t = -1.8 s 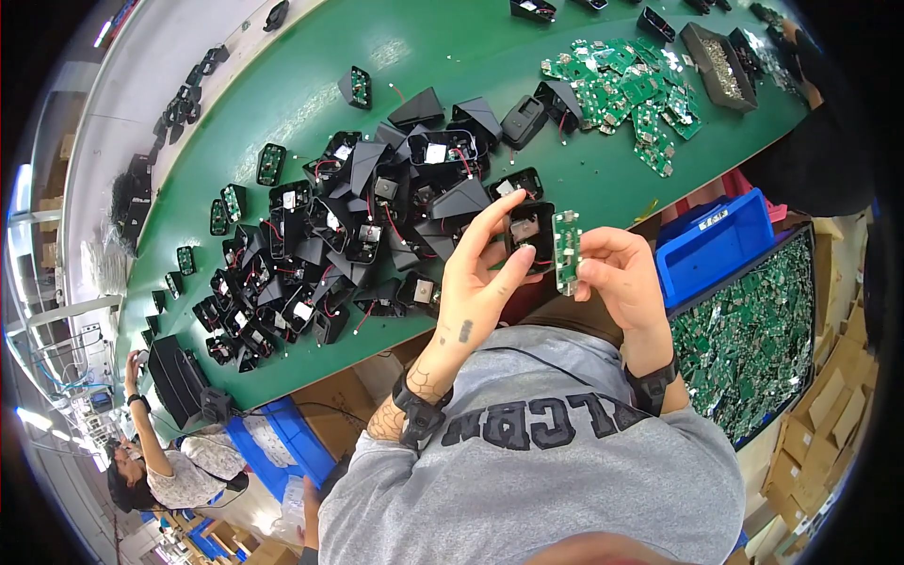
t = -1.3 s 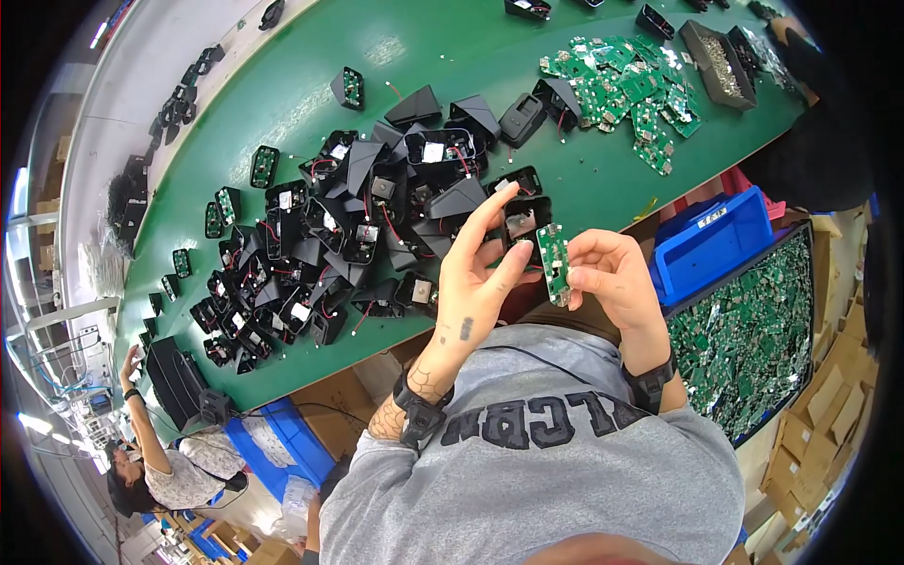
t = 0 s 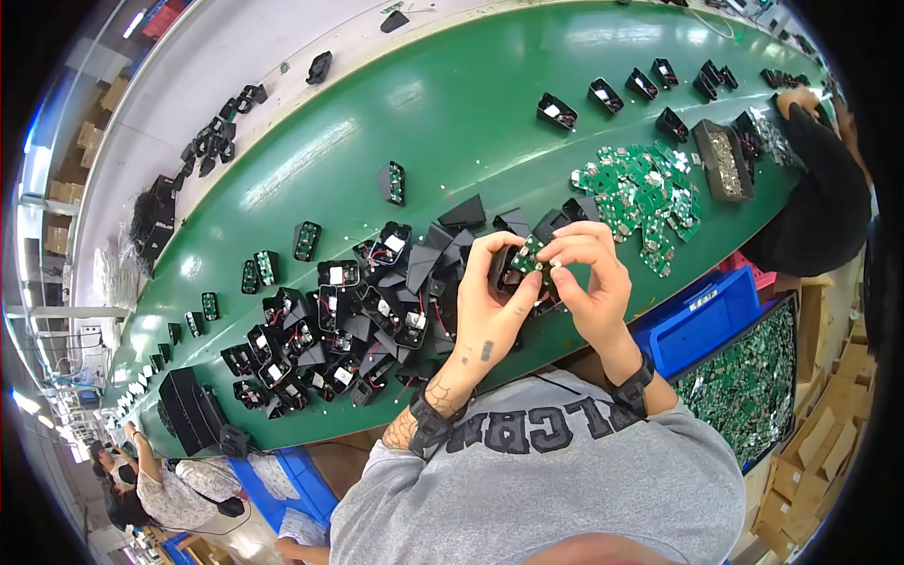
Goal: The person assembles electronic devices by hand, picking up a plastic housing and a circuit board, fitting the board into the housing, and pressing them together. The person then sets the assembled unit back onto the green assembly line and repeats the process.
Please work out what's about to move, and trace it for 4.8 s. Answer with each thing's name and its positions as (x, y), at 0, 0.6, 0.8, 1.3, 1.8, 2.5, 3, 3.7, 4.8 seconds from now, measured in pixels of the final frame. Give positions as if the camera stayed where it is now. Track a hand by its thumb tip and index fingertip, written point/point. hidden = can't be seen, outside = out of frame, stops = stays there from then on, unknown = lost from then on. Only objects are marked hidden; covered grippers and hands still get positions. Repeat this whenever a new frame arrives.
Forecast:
black plastic housing: (508, 271) (483, 255) (497, 254) (504, 258) (511, 262) (517, 275) (511, 276) (528, 259) (535, 254)
green circuit board: (530, 257) (512, 236) (524, 237) (536, 245) (537, 243) (543, 251) (534, 254) (550, 248) (537, 257)
left hand: (538, 276)/(520, 242) (507, 251)/(491, 223) (516, 257)/(509, 227) unknown
right hand: (554, 269)/(556, 266) (537, 257)/(541, 247) (536, 263)/(542, 254) (539, 269)/(549, 263) (543, 266)/(547, 263) (541, 267)/(550, 272) (540, 267)/(540, 245) (559, 249)/(558, 246) (553, 257)/(557, 242)

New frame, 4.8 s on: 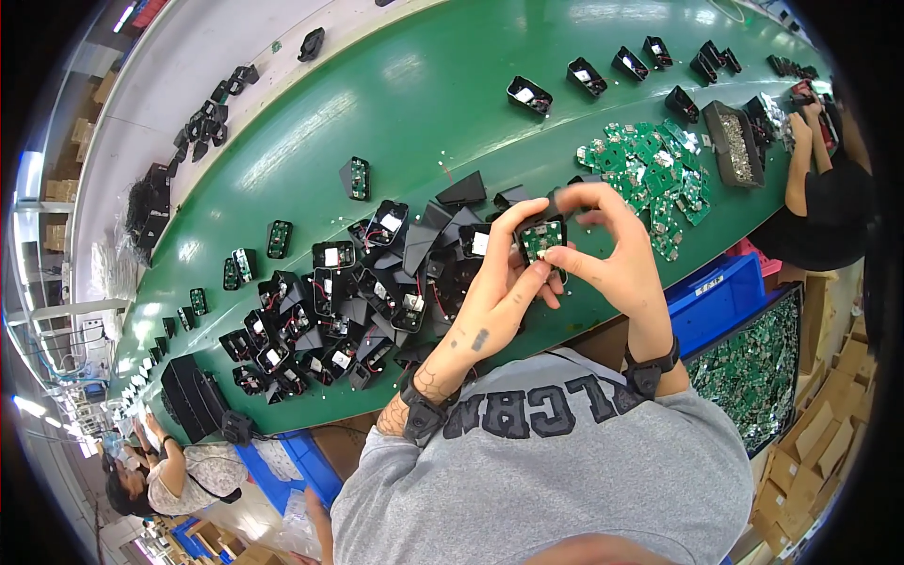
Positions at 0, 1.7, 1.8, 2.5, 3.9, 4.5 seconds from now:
black plastic housing: (540, 239) (437, 127) (437, 128) (401, 146) stops
green circuit board: (542, 240) hidden hidden (406, 146) stops
black plastic housing: (530, 96) (530, 96) (530, 96) (556, 140) (552, 226) (549, 247)
green circuit board: hidden hidden hidden (611, 228) (581, 229) (574, 250)
left hand: (546, 260)/(528, 199) (427, 120)/(406, 90) (443, 110)/(416, 85) (556, 137)/(548, 114) (562, 225)/(555, 190) (562, 236)/(555, 212)
right hand: (559, 240)/(563, 224) (610, 197)/(620, 200) (612, 196)/(622, 200) (625, 219)/(626, 218) (596, 226)/(598, 212) (587, 277)/(580, 261)

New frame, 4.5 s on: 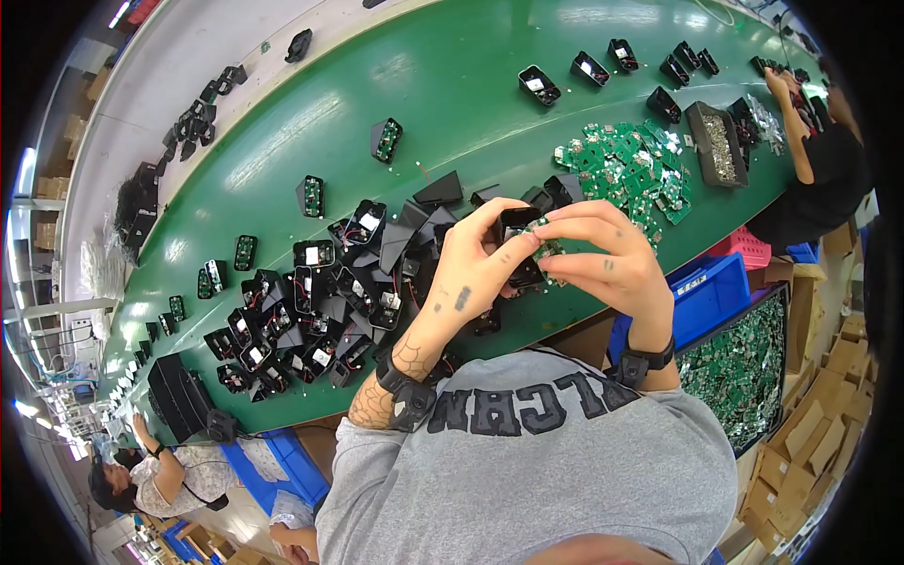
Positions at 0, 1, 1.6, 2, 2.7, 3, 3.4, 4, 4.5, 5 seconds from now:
black plastic housing: (520, 246) (482, 248) (492, 262) (509, 287) (496, 291) (494, 291) (507, 306) (499, 266) (510, 250) (514, 245)
green circuit board: (545, 249) (516, 232) (523, 230) (529, 241) (526, 251) (530, 252) (532, 259) (535, 253) (520, 251) (525, 251)
left hand: (534, 235)/(528, 212) (511, 242)/(489, 218) (511, 246)/(495, 228) (517, 265)/(509, 251) (517, 269)/(506, 254) (517, 271)/(501, 255) (521, 282)/(514, 272) (531, 279)/(499, 224) (503, 252)/(511, 201) (529, 271)/(514, 205)
right hand: (559, 275)/(551, 260) (533, 251)/(534, 239) (529, 250)/(562, 251) (532, 258)/(568, 254) (533, 267)/(577, 267) (535, 269)/(576, 267) (536, 276)/(576, 265) (540, 255)/(535, 244) (529, 254)/(535, 234) (542, 262)/(551, 235)

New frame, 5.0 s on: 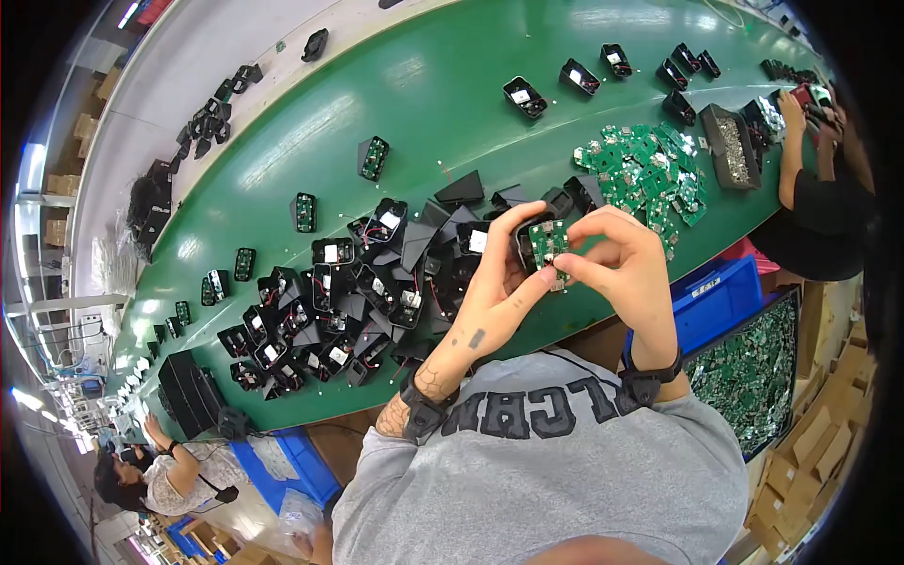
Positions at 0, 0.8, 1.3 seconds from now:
left hand: (552, 272)/(537, 206) (539, 273)/(519, 204) (541, 261)/(528, 206)
right hand: (564, 263)/(573, 236) (545, 261)/(533, 215) (545, 256)/(537, 209)

